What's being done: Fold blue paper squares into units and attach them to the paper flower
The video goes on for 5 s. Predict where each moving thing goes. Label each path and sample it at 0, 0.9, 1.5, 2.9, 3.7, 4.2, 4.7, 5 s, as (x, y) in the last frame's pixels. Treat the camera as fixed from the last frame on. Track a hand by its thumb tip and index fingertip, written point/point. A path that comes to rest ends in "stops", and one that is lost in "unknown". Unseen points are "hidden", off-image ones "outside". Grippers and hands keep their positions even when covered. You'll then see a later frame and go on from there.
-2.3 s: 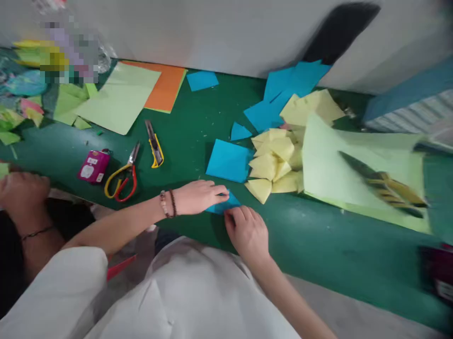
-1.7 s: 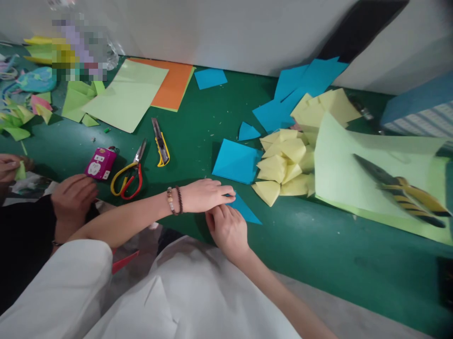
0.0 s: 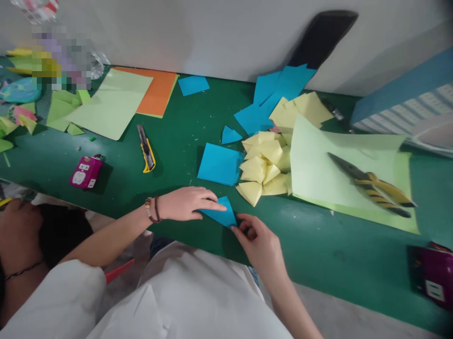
left hand: (203, 215)/(225, 210) (211, 221)/(207, 219) (209, 214)/(211, 209) (207, 213)/(210, 207) (204, 217)/(208, 208) (204, 216)/(209, 207) (200, 216)/(209, 208) (196, 213)/(209, 209)
right hand: (234, 223)/(236, 218) (231, 230)/(227, 225) (229, 212)/(226, 210) (228, 209)/(226, 208) (214, 252)/(209, 244) (211, 254)/(209, 239) (240, 236)/(239, 231) (214, 221)/(214, 227)

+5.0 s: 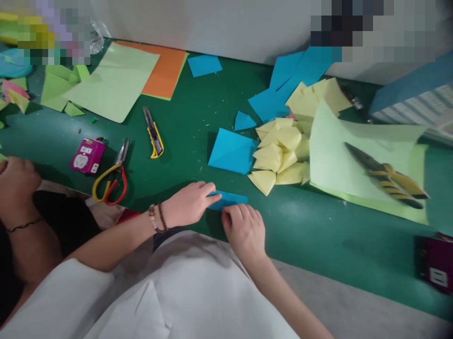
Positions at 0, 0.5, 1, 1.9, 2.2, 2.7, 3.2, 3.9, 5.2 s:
blue paper square: (227, 200) (226, 203) (229, 203) (234, 210) (236, 214) (231, 211) (229, 201) stops
left hand: (207, 201)/(219, 197) (207, 201)/(219, 196) (210, 202)/(219, 197) (215, 208)/(236, 196) (222, 209)/(242, 202) (212, 206)/(221, 216) (215, 203)/(215, 196) (214, 201)/(223, 199) (224, 208)/(228, 203)
right hand: (226, 209)/(225, 216) (201, 222)/(198, 222) (228, 233)/(222, 226) (248, 215)/(256, 206) (249, 220)/(252, 213) (249, 222)/(237, 220) (245, 206)/(243, 195) (241, 203)/(235, 198) (241, 202)/(236, 197)

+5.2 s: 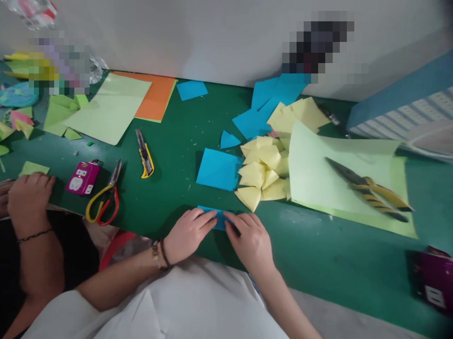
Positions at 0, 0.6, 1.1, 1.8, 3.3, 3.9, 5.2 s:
blue paper square: (217, 218) (219, 219) (218, 219) (220, 219) (239, 212) (232, 210) (243, 210)
left hand: (212, 226)/(217, 220) (210, 225)/(218, 222) (208, 225)/(218, 221) (210, 225)/(219, 220) (235, 218)/(241, 221) (227, 213)/(229, 216) (254, 197)/(244, 190)
right hand: (228, 219)/(224, 214) (217, 248)/(208, 244) (215, 251)/(208, 242) (240, 249)/(234, 237) (250, 213)/(244, 214) (251, 217)/(246, 216) (260, 204)/(258, 189)

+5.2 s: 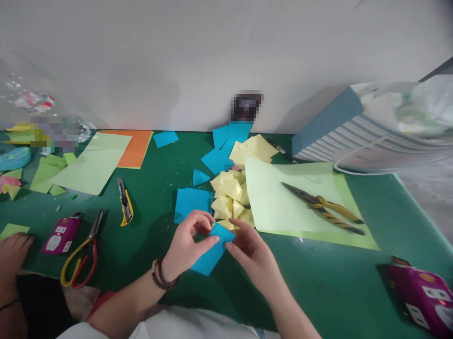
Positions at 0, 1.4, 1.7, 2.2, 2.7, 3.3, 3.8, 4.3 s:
blue paper square: (212, 250) (246, 145) (242, 137) (240, 136) (236, 140) (232, 142) (234, 143) (235, 139)
left hand: (217, 236)/(208, 230) (243, 139)/(242, 137) (238, 134)/(240, 132) (236, 135)/(237, 131) (233, 141)/(235, 140) (230, 142)/(229, 141) (232, 142)/(233, 142) (233, 139)/(234, 139)
right hand: (227, 241)/(227, 223) (248, 136)/(247, 138) (245, 130)/(243, 132) (242, 131)/(242, 126) (239, 139)/(238, 136) (233, 143)/(234, 127) (236, 145)/(233, 130) (237, 143)/(237, 129)

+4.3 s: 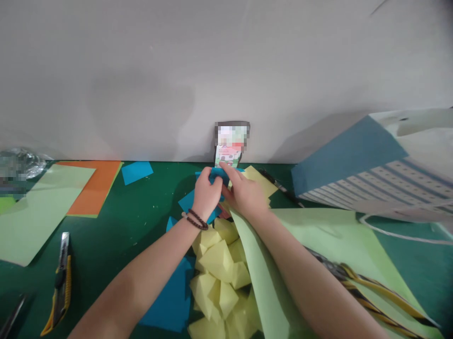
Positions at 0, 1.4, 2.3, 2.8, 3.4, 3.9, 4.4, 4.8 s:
blue paper square: (219, 179) outside outside outside outside outside outside outside
left hand: (217, 178)/(218, 179) outside/(153, 326) outside outside/(139, 338) outside outside outside outside
right hand: (222, 182)/(221, 163) outside outside outside outside outside outside outside

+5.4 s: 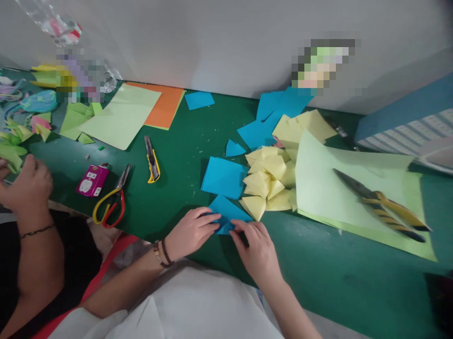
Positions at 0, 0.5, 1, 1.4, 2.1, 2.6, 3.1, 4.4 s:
right hand: (233, 230)/(229, 222) (231, 226)/(228, 225) (231, 224)/(229, 222) (231, 223)/(230, 220) (240, 232)/(240, 227) (241, 249)/(237, 245) (236, 230)/(234, 234) (229, 248)/(226, 251)

